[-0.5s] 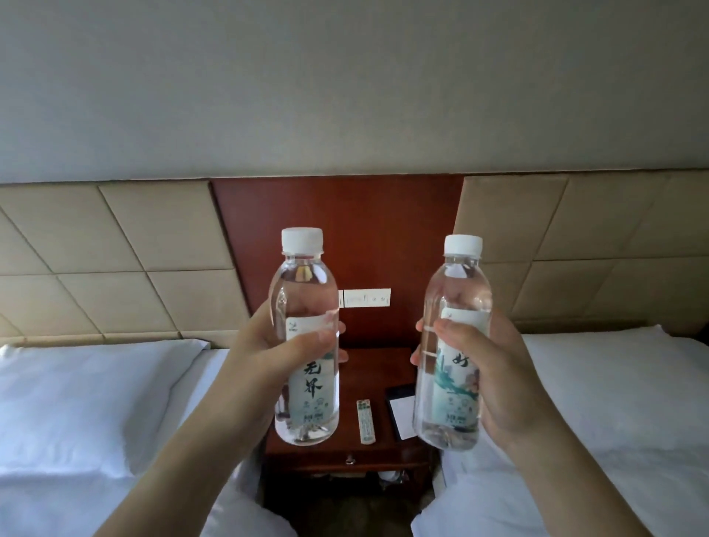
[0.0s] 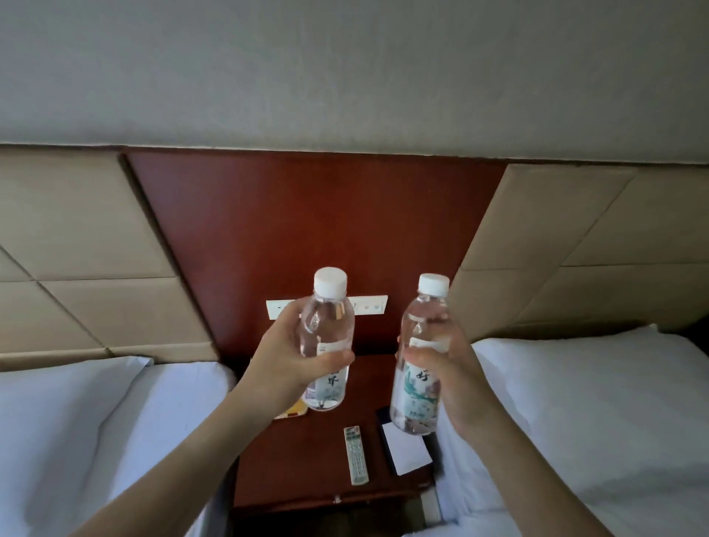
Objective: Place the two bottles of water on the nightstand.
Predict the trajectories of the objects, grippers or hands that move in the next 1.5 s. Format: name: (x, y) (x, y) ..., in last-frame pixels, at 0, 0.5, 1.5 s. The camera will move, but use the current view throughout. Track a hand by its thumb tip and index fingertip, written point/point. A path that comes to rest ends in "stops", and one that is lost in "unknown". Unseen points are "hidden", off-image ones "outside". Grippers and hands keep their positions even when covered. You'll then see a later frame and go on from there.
clear water bottle with white cap: (327, 341) (342, 327) (338, 353)
clear water bottle with white cap: (422, 355) (371, 330) (357, 352)
left hand: (349, 359)/(336, 310) (353, 342)/(346, 317) (339, 369)/(341, 351)
right hand: (403, 357)/(410, 322) (363, 338)/(368, 322) (349, 369)/(350, 352)

